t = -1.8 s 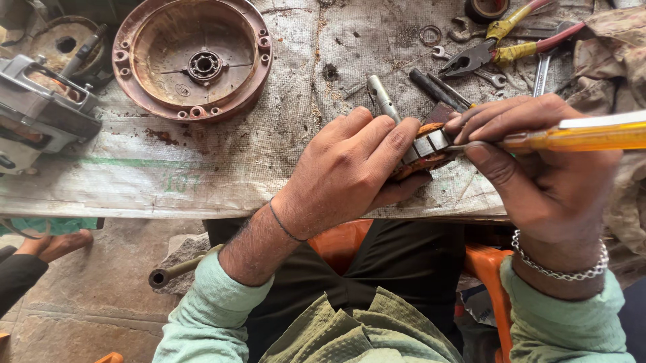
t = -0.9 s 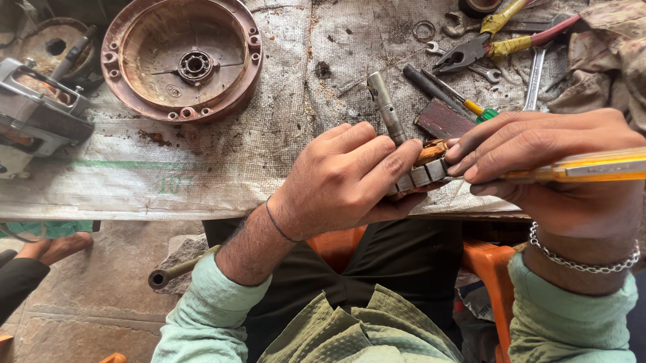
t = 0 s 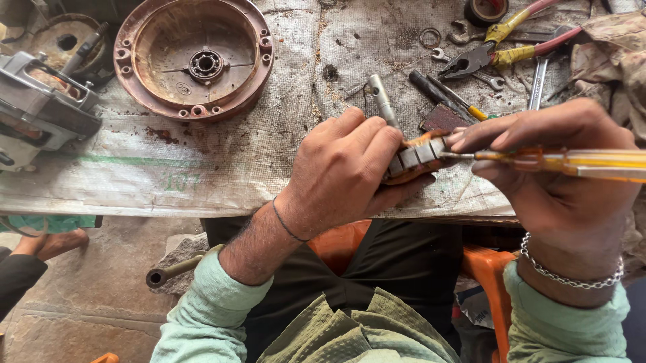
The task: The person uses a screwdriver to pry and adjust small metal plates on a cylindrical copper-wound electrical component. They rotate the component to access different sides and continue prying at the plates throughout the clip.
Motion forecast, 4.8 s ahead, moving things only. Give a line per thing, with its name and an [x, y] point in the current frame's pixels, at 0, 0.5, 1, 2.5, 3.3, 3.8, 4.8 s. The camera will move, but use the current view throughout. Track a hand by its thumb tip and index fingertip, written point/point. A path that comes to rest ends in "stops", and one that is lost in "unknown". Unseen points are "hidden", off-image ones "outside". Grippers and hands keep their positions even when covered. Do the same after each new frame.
copper-wound stator with metal shaft: [414, 158] [414, 154] [414, 158] [418, 165] [422, 162] [412, 158] [394, 169]
yellow-handled tester screwdriver: [565, 161] [561, 153] [546, 189] [532, 216] [568, 170] [490, 128] [467, 159]
left hand: [429, 179]/[386, 155] [426, 178]/[389, 150] [428, 181]/[392, 151] [426, 192]/[401, 151] [429, 188]/[399, 150] [412, 184]/[386, 151] [400, 190]/[370, 161]
right hand: [475, 159]/[512, 138] [479, 145]/[524, 126] [456, 169]/[489, 153] [444, 172]/[477, 162] [503, 142]/[544, 122] [449, 120]/[465, 111] [438, 140]/[451, 122]

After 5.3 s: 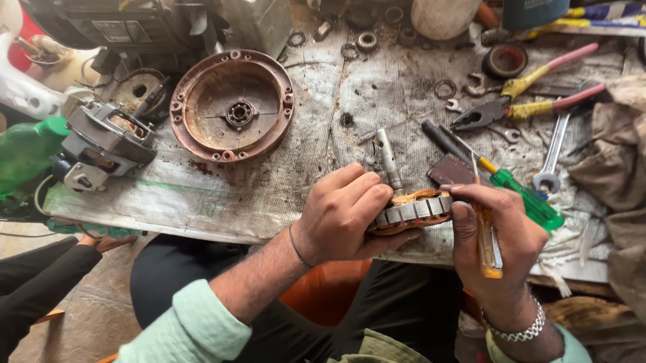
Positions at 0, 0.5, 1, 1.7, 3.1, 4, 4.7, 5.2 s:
copper-wound stator with metal shaft: [408, 212] [410, 213] [411, 212] [409, 218] [426, 201] [414, 193] [421, 195] [422, 188]
yellow-handled tester screwdriver: [485, 227] [483, 232] [484, 233] [483, 235] [511, 185] [431, 167] stops
maroon sandpaper piece: [452, 172] [452, 172] [452, 172] [452, 172] [452, 172] [490, 146] [436, 177] [431, 183]
left hand: [413, 232]/[386, 199] [414, 233]/[387, 199] [415, 236]/[387, 200] [411, 242]/[389, 198] [417, 235]/[393, 203] [432, 202]/[399, 191] [448, 201]/[424, 184] [441, 201]/[426, 181]
right hand: [455, 199]/[463, 189] [453, 201]/[463, 194] [457, 202]/[466, 193] [455, 212]/[459, 197] [520, 179]/[523, 152] [519, 174]/[525, 149] [452, 175]/[434, 172] [457, 208]/[431, 204]

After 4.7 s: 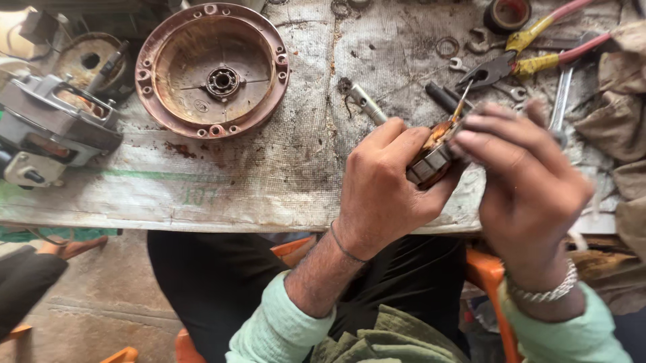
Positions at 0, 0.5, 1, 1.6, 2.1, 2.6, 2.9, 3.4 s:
copper-wound stator with metal shaft: [426, 163] [426, 156] [427, 152] [396, 130] [359, 123] [381, 136] [391, 146] [429, 158]
maroon sandpaper piece: [459, 138] [448, 146] [445, 149] [551, 120] [452, 160] [518, 131] [440, 168] [494, 132]
left hand: [454, 167]/[430, 151] [446, 168]/[430, 148] [447, 166]/[434, 148] [433, 133]/[408, 123] [397, 127]/[372, 107] [415, 142]/[388, 123] [422, 152]/[395, 130] [460, 166]/[429, 149]
right hand: [463, 137]/[446, 135] [467, 173]/[441, 171] [456, 165]/[438, 167] [564, 134]/[545, 124] [460, 161]/[445, 152] [539, 131]/[533, 125] [459, 183]/[442, 167] [507, 134]/[508, 124]

